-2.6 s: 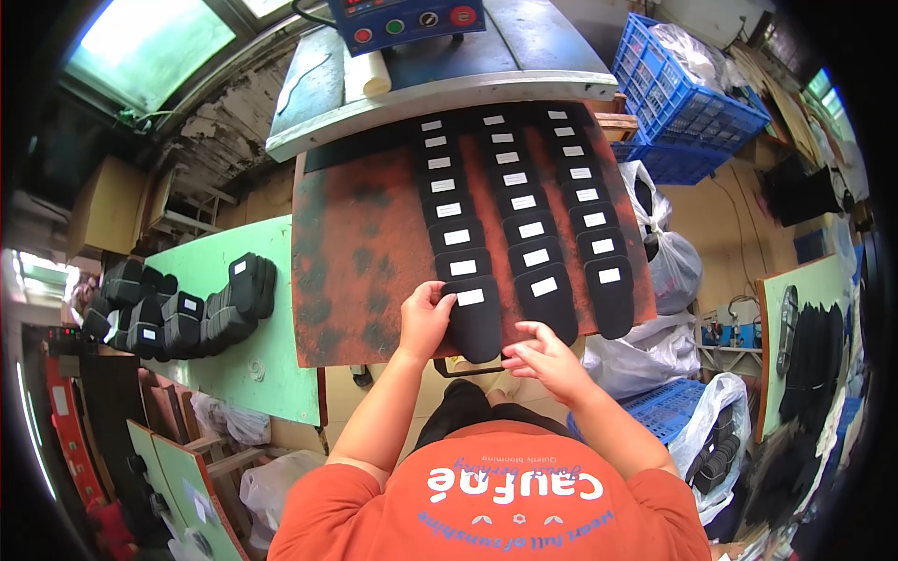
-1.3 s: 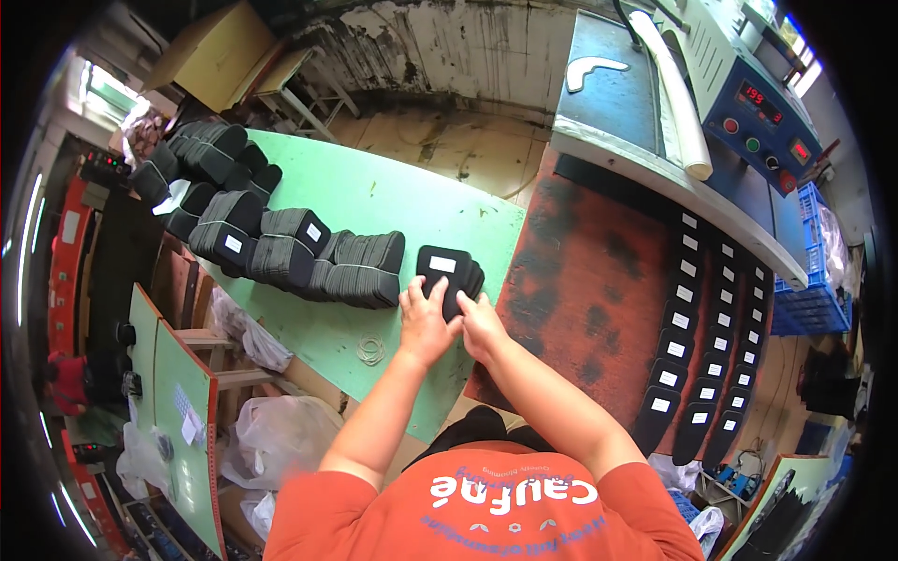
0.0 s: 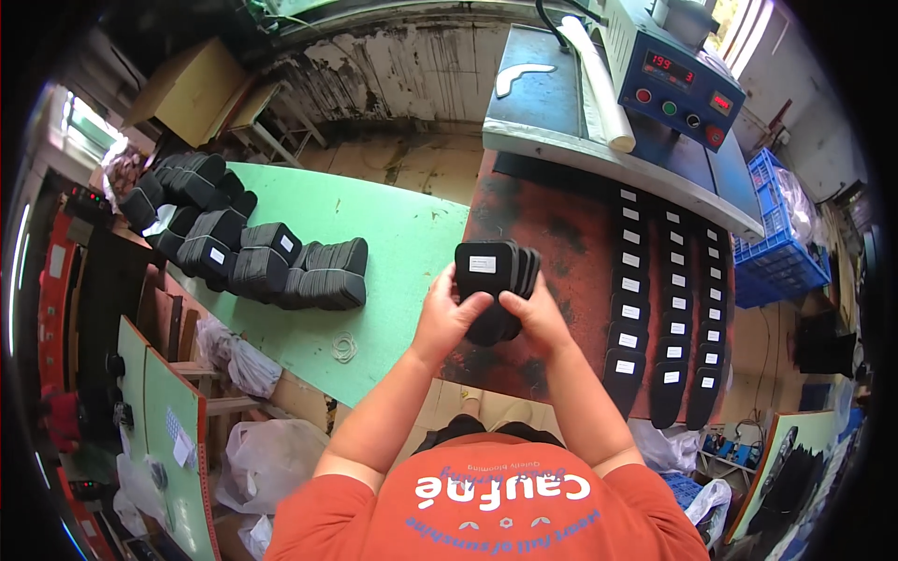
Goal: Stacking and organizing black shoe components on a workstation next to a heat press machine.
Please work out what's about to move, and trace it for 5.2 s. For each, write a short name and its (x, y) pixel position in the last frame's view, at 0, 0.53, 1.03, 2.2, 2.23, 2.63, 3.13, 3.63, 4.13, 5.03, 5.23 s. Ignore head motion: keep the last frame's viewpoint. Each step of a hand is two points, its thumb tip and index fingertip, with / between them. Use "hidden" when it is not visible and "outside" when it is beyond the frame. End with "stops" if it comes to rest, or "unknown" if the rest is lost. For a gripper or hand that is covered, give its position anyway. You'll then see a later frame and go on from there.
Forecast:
stack of black shoe pieces: (495, 289) (526, 319) (586, 346) (586, 296) (587, 295) (619, 281) (619, 295) (613, 307) (624, 328) (631, 347) hidden
small stack of black shoe pieces: hidden (447, 317) (368, 350) hidden hidden hidden (375, 340) stops
black shoe piece with label: hidden hidden hidden hidden hidden (573, 227) (584, 207) stops
black shoe piece with label: hidden hidden hidden hidden hidden hidden (583, 289) (585, 229) stops
black shoe piece with label: hidden hidden hidden hidden hidden hidden hidden hidden (569, 266) (581, 250) (581, 250)
black shoe piece with label: hidden hidden hidden hidden hidden hidden hidden hidden hidden (582, 337) (567, 318)
left hand: (482, 293)/(459, 268) (449, 325)/(447, 301) (417, 326)/(396, 312) (552, 192)/(540, 185) (552, 202)/(540, 195) (551, 200)/(547, 198) (562, 264)/(560, 261) (558, 253)/(553, 249) (554, 235)/(552, 229) (562, 306)/(558, 302) (546, 291)/(540, 289)
right hand: (499, 294)/(515, 261) (527, 322)/(516, 298) (610, 327)/(556, 311) (569, 331)/(555, 306) (571, 329)/(558, 305) (604, 309)/(574, 292) (590, 311)/(573, 297) (585, 340)/(570, 316) (610, 351)/(582, 332) (602, 352)/(587, 341) (604, 364)/(594, 355)

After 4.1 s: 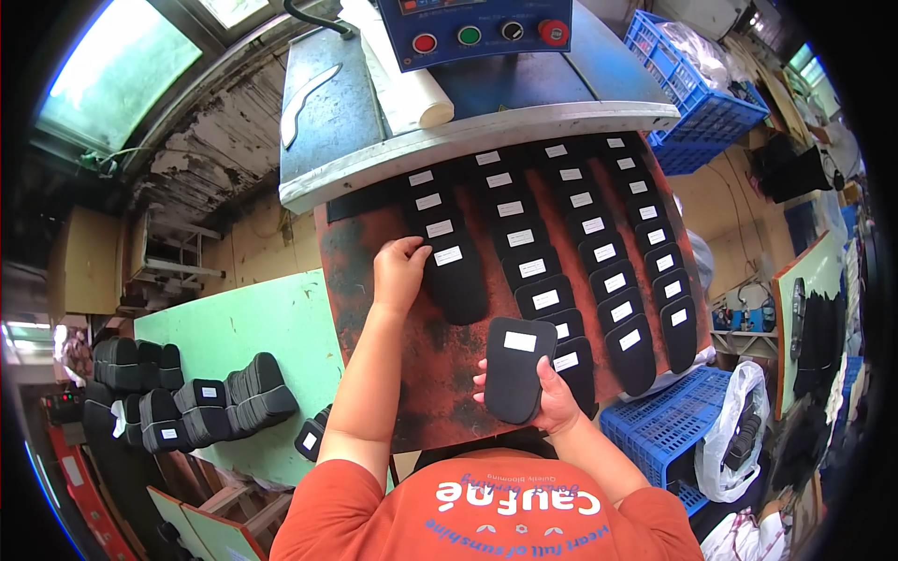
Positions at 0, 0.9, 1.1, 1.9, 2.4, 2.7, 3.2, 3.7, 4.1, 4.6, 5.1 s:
stack of black shoe pieces: (516, 369) (536, 365) hidden hidden hidden hidden hidden hidden hidden hidden hidden
small stack of black shoe pieces: (314, 436) (314, 436) (314, 436) (314, 436) (343, 424) (355, 412) (342, 438) (495, 423) (575, 405) (559, 391) (462, 319)
black shoe piece with label: hidden (495, 363) (476, 339) (475, 325) stops
black shoe piece with label: hidden hidden (545, 381) (487, 364) stops
black shoe piece with label: hidden hidden hidden hidden hidden hidden hidden hidden (518, 396) (497, 394) (491, 406)
left hand: (426, 251)/(423, 244) (465, 329)/(461, 325) (445, 317)/(439, 315) (430, 352)/(410, 340) (348, 426)/(331, 433) (372, 419)/(333, 421) (357, 455)/(335, 431) (471, 420)/(450, 405) (488, 390)/(482, 393) (478, 384)/(466, 377) (351, 228)/(353, 227)
right hand: (535, 361)/(498, 349) (529, 361)/(511, 350) (539, 369)/(526, 359) (511, 429)/(507, 420) (480, 450)/(476, 433) (470, 456)/(467, 446) (440, 452)/(415, 429) (503, 436)/(469, 408) (573, 421)/(547, 386) (561, 404)/(538, 366) (470, 332)/(445, 303)

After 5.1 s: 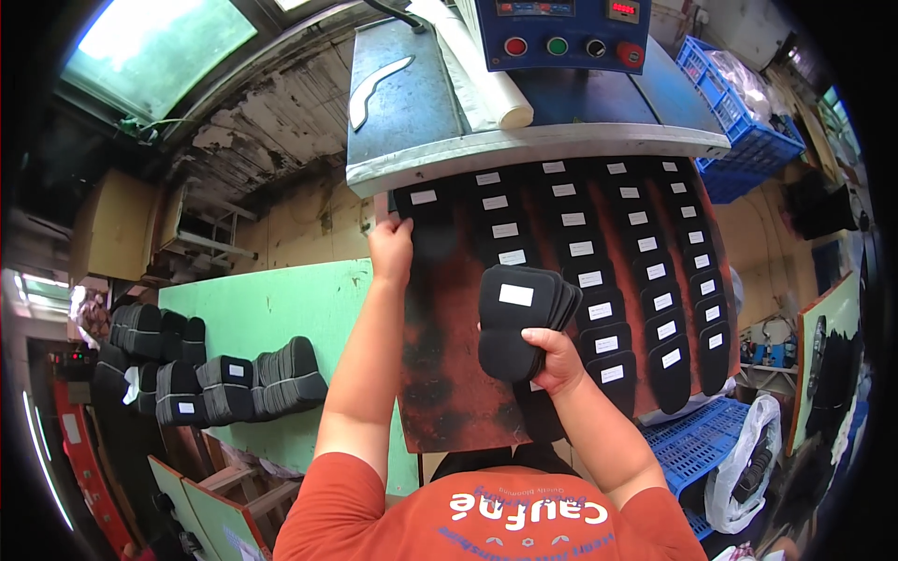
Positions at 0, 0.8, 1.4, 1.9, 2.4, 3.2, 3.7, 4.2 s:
small stack of black shoe pieces: (522, 320) (497, 298) (493, 312) (494, 327) (509, 353) hidden hidden hidden
black shoe piece with label: (428, 222) (423, 194) stops
black shoe piece with label: hidden (432, 237) (426, 219) stops
black shoe piece with label: hidden hidden hidden hidden hidden (529, 389) (454, 404) (460, 373)
left hand: (407, 219)/(408, 219) (418, 239)/(410, 232) (448, 286)/(444, 272) (448, 308)/(446, 299) (437, 326)/(428, 315) (435, 372)/(435, 361) (433, 389)/(434, 377) (402, 387)/(384, 379)
right hand: (527, 334)/(502, 303) (492, 314)/(483, 284) (489, 321)/(482, 295) (491, 332)/(479, 312) (500, 356)/(485, 340) (513, 391)/(499, 382) (547, 445)/(535, 448) (599, 388)/(582, 401)

